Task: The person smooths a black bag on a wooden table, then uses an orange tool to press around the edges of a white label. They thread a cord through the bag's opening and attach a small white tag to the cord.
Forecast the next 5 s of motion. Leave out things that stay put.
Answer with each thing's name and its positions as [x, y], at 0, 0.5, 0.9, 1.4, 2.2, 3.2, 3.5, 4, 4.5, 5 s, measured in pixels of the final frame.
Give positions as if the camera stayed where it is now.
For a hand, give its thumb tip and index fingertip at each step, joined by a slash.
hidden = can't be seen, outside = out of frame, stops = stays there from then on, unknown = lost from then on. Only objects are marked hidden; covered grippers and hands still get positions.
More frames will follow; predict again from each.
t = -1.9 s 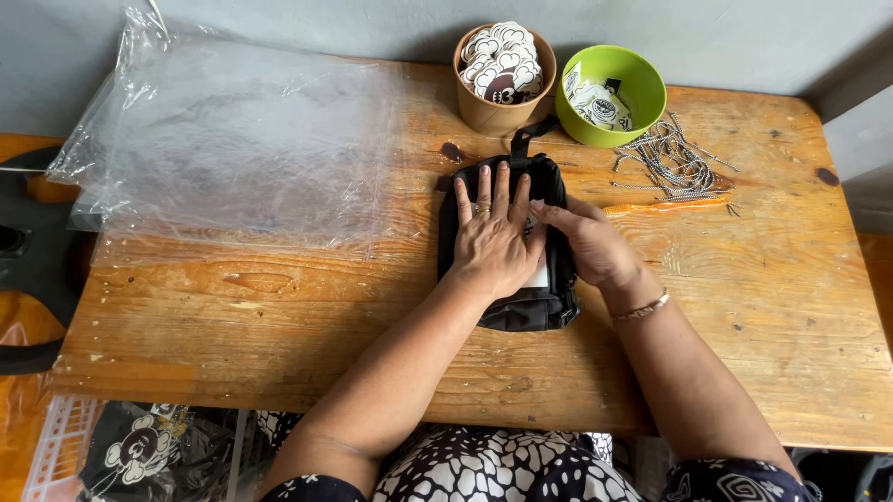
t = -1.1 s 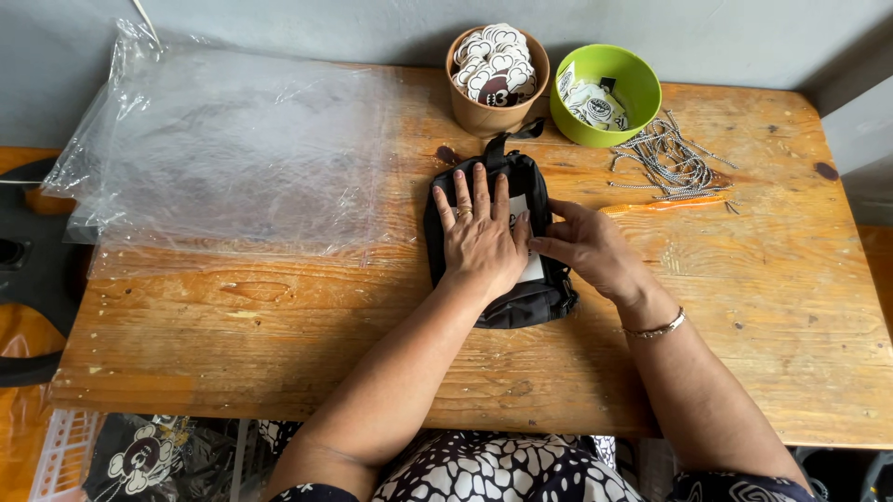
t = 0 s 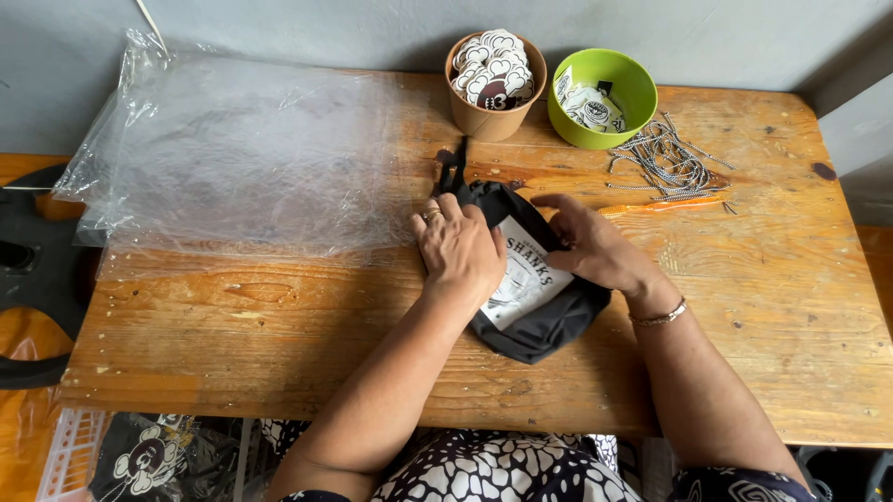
black pouch with white printed label: [519, 272] [516, 300] [514, 301] [516, 307] [526, 289] stops
left hand: [496, 236]/[466, 224] [539, 260]/[524, 234] [542, 260]/[532, 238] [531, 251]/[517, 244] [514, 229]/[493, 230] [485, 230]/[478, 207] [481, 210]/[476, 192] [482, 215]/[477, 216] [498, 216]/[477, 216] [486, 212]/[479, 215]
right hand: [547, 261]/[534, 202] [551, 268]/[553, 226] [561, 283]/[565, 268] [549, 276]/[554, 267] [540, 233]/[550, 200] [504, 241]/[520, 193] [504, 236]/[526, 188] stops

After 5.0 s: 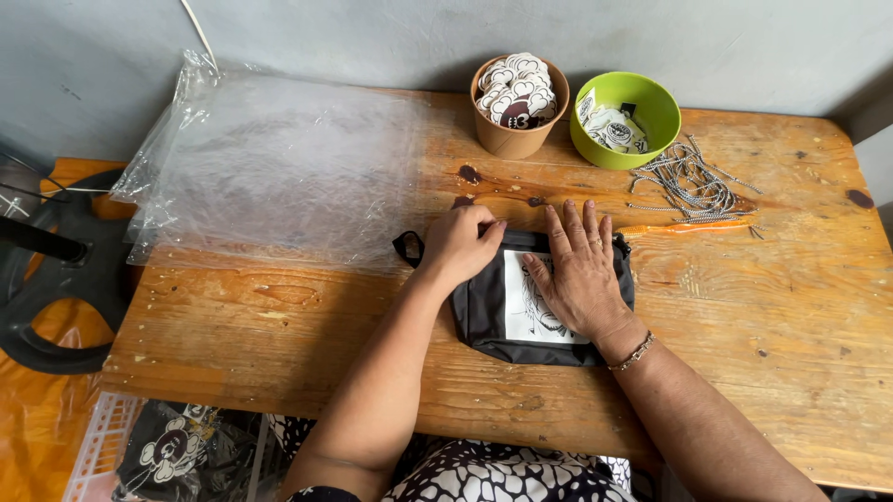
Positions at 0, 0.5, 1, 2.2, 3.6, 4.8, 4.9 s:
black pouch with white printed label: [541, 298] [537, 297] [537, 291] [536, 292] [531, 284] [516, 293] [509, 299]
left hand: [504, 227]/[497, 230] [525, 263]/[543, 221] [537, 265]/[531, 221] [548, 264]/[524, 220] [525, 267]/[519, 212] [495, 245]/[478, 234] [501, 242]/[483, 233]
right hand: [522, 256]/[548, 208] [566, 254]/[569, 200] [501, 297]/[538, 227] [534, 258]/[567, 213] [514, 263]/[545, 217] [565, 238]/[583, 206] [556, 245]/[571, 205]

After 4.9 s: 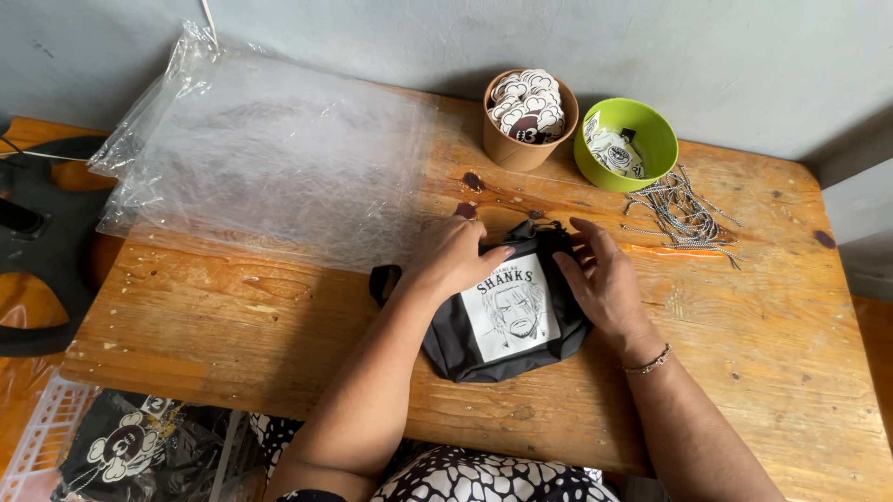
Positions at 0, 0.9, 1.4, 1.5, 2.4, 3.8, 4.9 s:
black pouch with white printed label: [507, 307] [501, 315] [502, 317] [502, 319] [499, 321] [501, 325] [510, 340]
left hand: [505, 251]/[485, 239] [523, 240]/[520, 235] [526, 240]/[523, 228] [527, 237]/[525, 230] [525, 243]/[514, 237] [528, 239]/[530, 224] [530, 256]/[538, 241]
right hand: [555, 257]/[572, 220] [551, 256]/[564, 228] [555, 256]/[565, 229] [554, 257]/[565, 230] [551, 259]/[558, 235] [553, 262]/[560, 232] [537, 264]/[542, 262]

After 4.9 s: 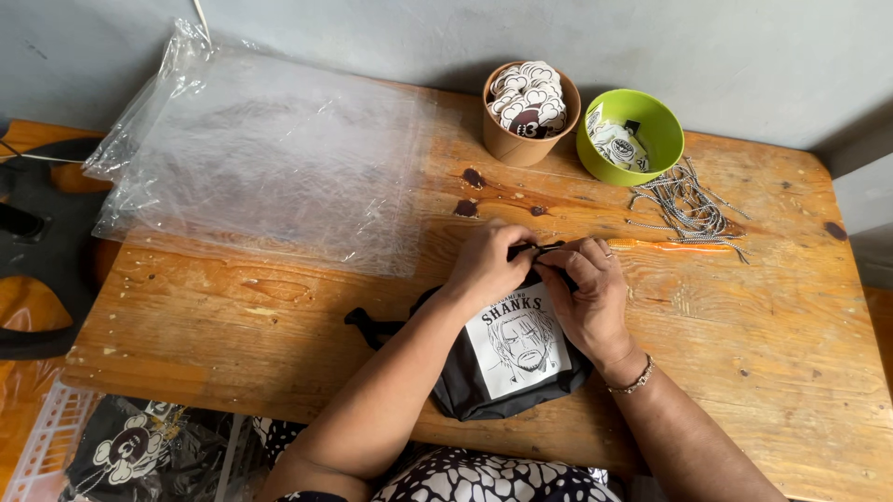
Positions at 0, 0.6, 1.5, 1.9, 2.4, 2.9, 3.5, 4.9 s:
black pouch with white printed label: [511, 340] [522, 319] [516, 284] [516, 287] [515, 285] [515, 279] [513, 265] [510, 288]
orange toothbrush: [675, 247] [675, 247] [675, 247] [675, 247] [675, 247] [664, 245] [661, 249] [568, 259]
left hand: [530, 254]/[537, 238] [508, 281]/[497, 265] [516, 267]/[521, 217] [508, 286]/[497, 240] [526, 288]/[501, 238] [525, 282]/[501, 236] [544, 290]/[535, 248] [549, 293]/[525, 254]
right hand: [536, 263]/[541, 261] [572, 239]/[572, 234] [520, 271]/[549, 229] [520, 275]/[548, 228] [531, 269]/[551, 224] [667, 256]/[658, 239] [636, 240]/[638, 236] [572, 261]/[566, 261]

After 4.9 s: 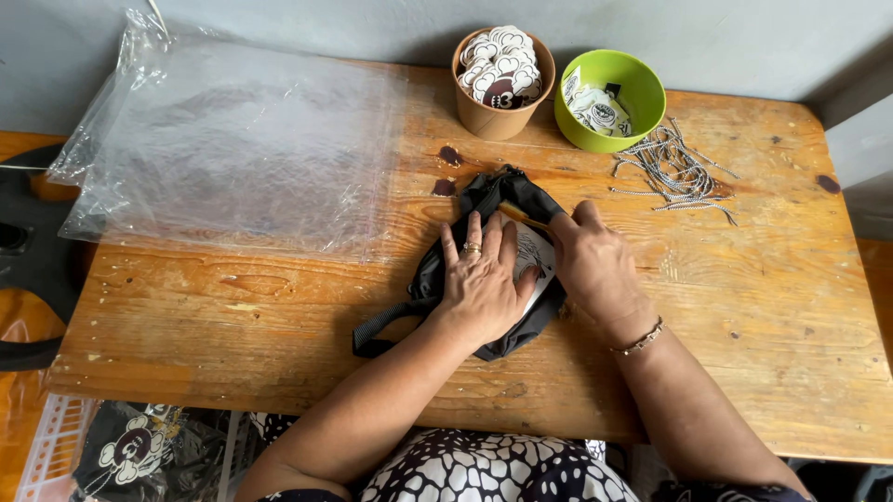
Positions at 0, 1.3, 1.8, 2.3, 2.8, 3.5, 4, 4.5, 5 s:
orange toothbrush: [553, 231] [559, 217] [576, 204] [574, 204] [579, 228] [597, 251] [585, 221] [557, 227] [598, 255]
right hand: [558, 234]/[553, 233] [570, 228]/[566, 231] [589, 204]/[586, 214] [576, 204]/[578, 205] [580, 231]/[584, 231] [602, 253]/[603, 253] [593, 221]/[589, 218] [561, 231]/[558, 229] [604, 260]/[603, 256]

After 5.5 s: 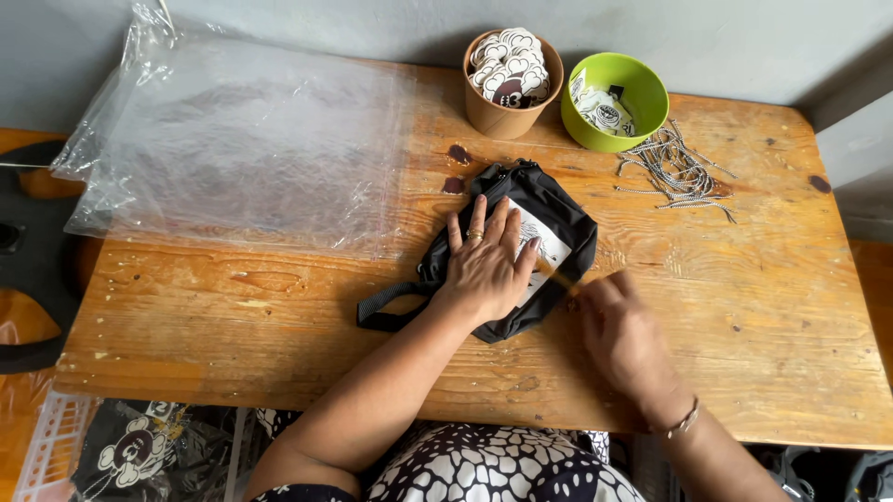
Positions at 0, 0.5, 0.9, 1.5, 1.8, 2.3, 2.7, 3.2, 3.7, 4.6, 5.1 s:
black pouch with white printed label: [508, 251] [509, 247] [513, 250] [511, 261] [520, 254] [533, 264] stops
orange toothbrush: [579, 293] [594, 273] [547, 319] [591, 274] [600, 216] [626, 231] [521, 227] [547, 225] [567, 202] [579, 215] [612, 238]
left hand: [538, 240]/[514, 217] [533, 223]/[509, 211] [545, 235]/[517, 217] [547, 259]/[522, 268] [550, 287]/[514, 267] [569, 301]/[546, 252] [563, 301]/[545, 256] [555, 301]/[544, 254] [554, 303]/[549, 256] [527, 259]/[502, 226] [527, 258]/[501, 225]
right hand: [580, 302]/[578, 295] [600, 284]/[600, 280] [551, 326]/[543, 321] [588, 288]/[593, 265] [590, 233]/[602, 207] [634, 251]/[635, 233] [521, 226]/[522, 225] [555, 231]/[551, 224] [557, 201]/[556, 196] [576, 221]/[571, 218] [640, 247]/[631, 237]

